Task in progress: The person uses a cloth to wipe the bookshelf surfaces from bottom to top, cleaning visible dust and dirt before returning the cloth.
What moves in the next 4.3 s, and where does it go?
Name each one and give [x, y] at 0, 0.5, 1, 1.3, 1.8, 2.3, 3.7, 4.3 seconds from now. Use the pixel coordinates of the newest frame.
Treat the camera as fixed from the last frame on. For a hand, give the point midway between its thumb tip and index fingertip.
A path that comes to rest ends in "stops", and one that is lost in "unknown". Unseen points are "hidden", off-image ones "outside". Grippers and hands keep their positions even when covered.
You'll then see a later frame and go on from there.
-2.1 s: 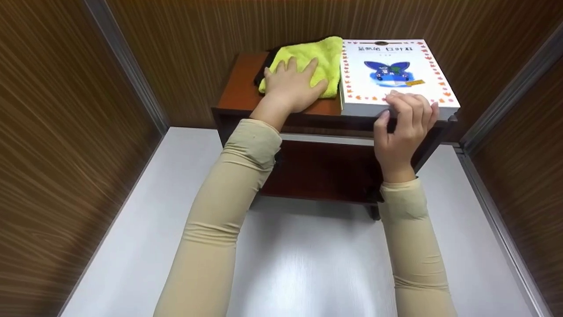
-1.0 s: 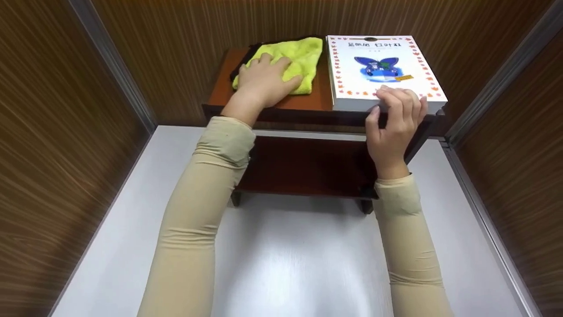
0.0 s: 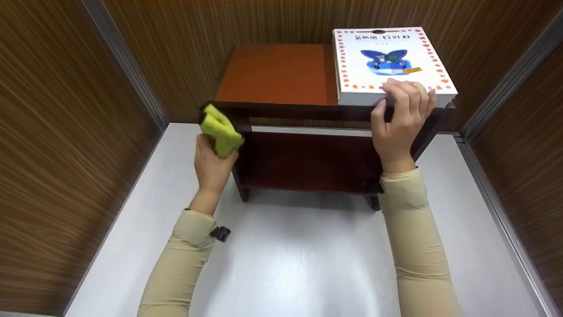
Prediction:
yellow-green cloth with black trim: [221, 131] [232, 171] [234, 183] [239, 195] [238, 193] [226, 176] [305, 101] [307, 97]
left hand: [229, 139] [244, 170] [249, 183] [254, 192] [252, 192] [242, 172] [306, 116] [256, 102]
right hand: [388, 93] [389, 93] [387, 93] [389, 92] [389, 93] [389, 92] [301, 128] [279, 102]

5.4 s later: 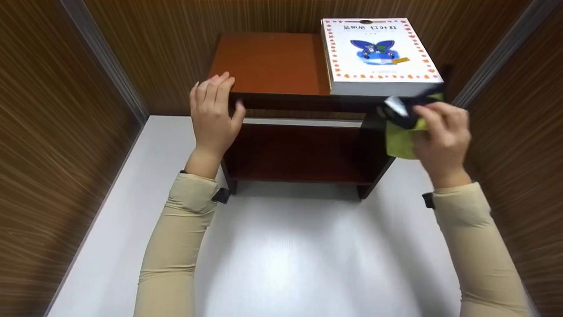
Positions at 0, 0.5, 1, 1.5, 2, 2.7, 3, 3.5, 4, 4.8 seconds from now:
yellow-green cloth with black trim: [408, 123] [422, 131] [426, 116] [398, 153] [364, 211] [360, 198] [355, 198] [303, 196] [253, 197] [253, 195]
right hand: [428, 113] [436, 115] [437, 114] [410, 143] [375, 196] [373, 184] [369, 184] [317, 185] [264, 181] [265, 180]

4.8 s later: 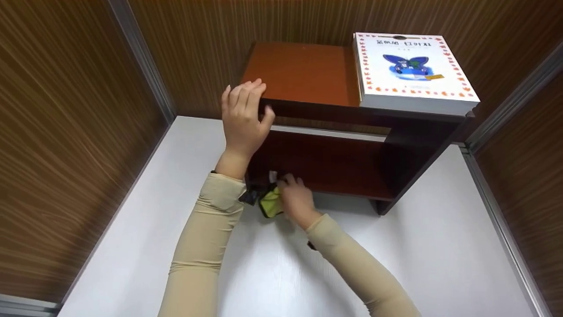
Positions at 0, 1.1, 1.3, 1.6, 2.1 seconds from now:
yellow-green cloth with black trim: [271, 201] [442, 169] [428, 182] [411, 199] [350, 234]
right hand: [284, 187] [449, 161] unknown

